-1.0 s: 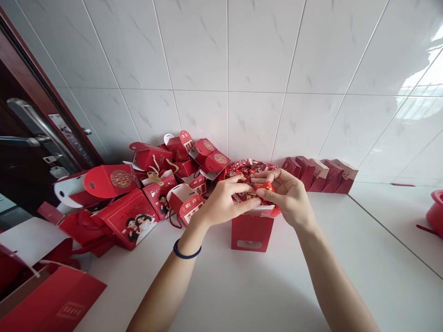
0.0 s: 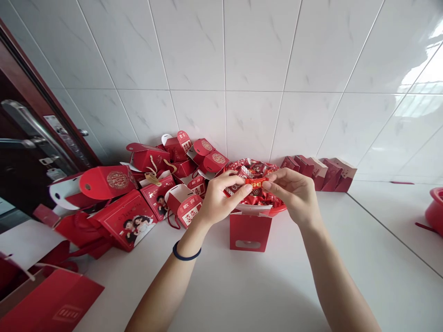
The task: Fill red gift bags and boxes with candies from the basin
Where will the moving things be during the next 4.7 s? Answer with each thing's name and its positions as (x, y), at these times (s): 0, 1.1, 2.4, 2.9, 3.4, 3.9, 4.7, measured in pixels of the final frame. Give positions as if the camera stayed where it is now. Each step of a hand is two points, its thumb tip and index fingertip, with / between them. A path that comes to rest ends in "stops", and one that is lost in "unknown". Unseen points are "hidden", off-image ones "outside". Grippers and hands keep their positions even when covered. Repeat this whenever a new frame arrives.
small orange-red wrapped candy: (257, 184) (250, 204) hidden hidden hidden hidden hidden
dark red candy packet with gold flowers: hidden (269, 203) (276, 180) (275, 180) (270, 184) (255, 197) (251, 207)
left hand: (251, 184)/(247, 196) (240, 201)/(238, 195) (242, 198)/(252, 195) (243, 205)/(248, 205) (238, 201)/(247, 208) (242, 208)/(244, 212) (242, 214)/(252, 201)
right hand: (263, 183)/(268, 185) (259, 202)/(257, 211) (285, 176)/(283, 172) (285, 177)/(281, 172) (281, 182)/(277, 177) (263, 193)/(264, 194) (260, 202)/(258, 208)

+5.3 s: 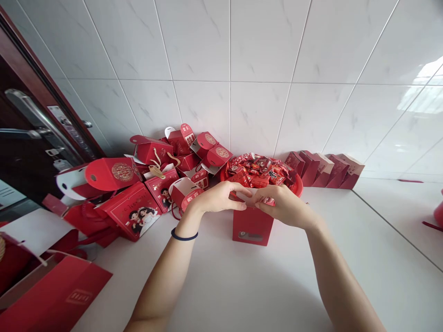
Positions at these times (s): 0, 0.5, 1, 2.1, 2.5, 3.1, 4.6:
red gift bag with oval window: (253, 223) (253, 222) (252, 218) (258, 218) (263, 217) (259, 208) (303, 179)
left hand: (247, 208)/(255, 198) (247, 207)/(255, 199) (245, 193)/(254, 190) (248, 188)/(251, 183) (247, 192)/(252, 186) (247, 182)/(250, 178) (257, 196)/(260, 196)
right hand: (258, 203)/(252, 210) (265, 196)/(259, 186) (268, 196)/(263, 195) (275, 184)/(271, 185) (272, 184)/(269, 187) (279, 185)/(273, 193) (310, 172)/(304, 174)

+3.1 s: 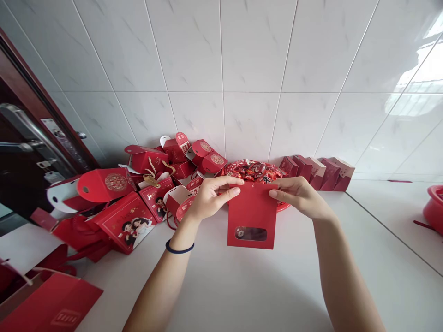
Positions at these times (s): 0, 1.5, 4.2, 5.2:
red gift bag with oval window: (253, 215) (297, 184) (298, 183) (304, 188)
left hand: (240, 189)/(243, 185) (252, 202)/(256, 201) (252, 201)/(256, 200) (171, 166)/(174, 165)
right hand: (270, 191)/(266, 199) (303, 177)/(298, 178) (292, 192)/(299, 190) (293, 186)/(291, 181)

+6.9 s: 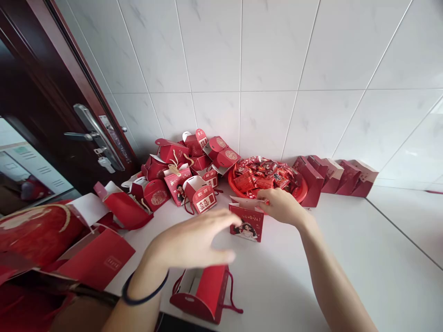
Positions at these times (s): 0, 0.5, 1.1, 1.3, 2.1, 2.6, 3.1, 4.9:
rounded red gift box with gold emblem and cord: (201, 290) (170, 234) (171, 219) stops
bright red candy packet with bride, groom and gold lettering: hidden hidden hidden hidden (271, 177) (264, 178) (263, 176) (247, 172)
left hand: (229, 253)/(240, 229) (161, 211)/(172, 204) (253, 201)/(255, 206) (252, 200)/(252, 207) (264, 180)/(265, 172) (262, 177)/(263, 174) (263, 179)/(264, 177) (245, 168)/(243, 167)
right hand: (262, 202)/(263, 208) (261, 201)/(268, 205) (264, 199)/(277, 208) (283, 182)/(283, 185) (275, 176)/(272, 178) (267, 182)/(270, 182) (268, 181)/(268, 183) (279, 170)/(281, 169)

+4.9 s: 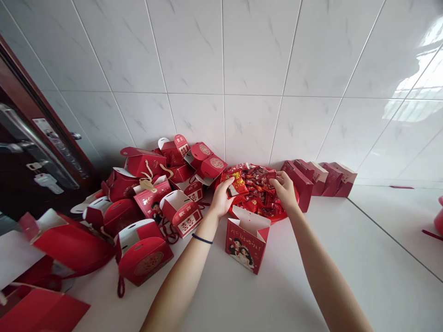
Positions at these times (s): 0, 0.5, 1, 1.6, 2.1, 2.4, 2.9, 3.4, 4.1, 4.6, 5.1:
bright red candy packet with bride, groom and gold lettering: (237, 183) (237, 182) (236, 182) (237, 186) (234, 179) (235, 181) (236, 195) (234, 193) (234, 192) (237, 188) (225, 180)
small red and white wrapped candy: hidden hidden hidden (264, 180) (257, 192) (258, 193) (256, 207) hidden hidden hidden hidden
dark red candy packet with white round label: hidden hidden hidden (281, 185) (282, 192) (285, 190) (281, 199) (263, 207) (265, 198) (261, 200) (254, 197)
left hand: (234, 178)/(232, 177) (235, 178)/(233, 178) (235, 177)/(233, 178) (238, 179)/(236, 177) (250, 192)/(242, 183) (249, 196)/(242, 187) (240, 210)/(241, 202) (238, 205)/(237, 201) (237, 205)/(231, 202) (255, 200)/(248, 193) (244, 188)/(235, 185)
right hand: (271, 178)/(272, 178) (269, 177)/(267, 174) (247, 186)/(248, 182) (269, 182)/(265, 177) (256, 200)/(258, 187) (264, 195)/(268, 195) (261, 205)/(260, 204) (254, 211)/(251, 215) (261, 189)/(265, 192) (244, 209)/(251, 197) (261, 193)/(265, 198)

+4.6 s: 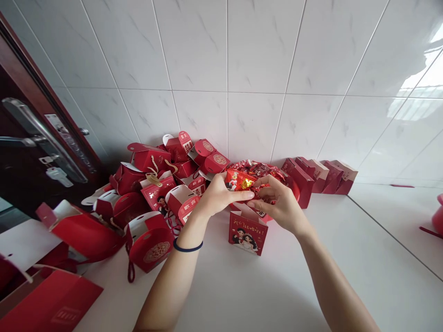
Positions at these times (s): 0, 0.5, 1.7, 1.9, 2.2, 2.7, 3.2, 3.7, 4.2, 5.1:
bright red candy packet with bride, groom and gold lettering: (240, 182) (229, 174) (235, 179) (233, 176) (234, 175) (219, 169) (240, 180) (265, 184) (267, 185) (266, 188)
dark red candy packet with white round label: (263, 194) (257, 190) (267, 187) (265, 189) (262, 193) (253, 211) hidden hidden hidden hidden
left hand: (257, 193)/(250, 187) (247, 182)/(238, 179) (255, 185)/(244, 175) (253, 182)/(241, 173) (255, 183)/(246, 177) (232, 163)/(229, 165) (238, 168)/(240, 171) (258, 176)/(260, 179) (260, 180)/(258, 187) (259, 179)/(260, 175)
right hand: (247, 201)/(253, 190) (264, 186)/(267, 191) (264, 187)/(267, 189) (263, 189)/(262, 182) (267, 188)/(263, 189) (254, 208)/(250, 212) (267, 181)/(270, 192) (267, 180)/(274, 191) (278, 176)/(280, 192) (281, 173)/(281, 188)

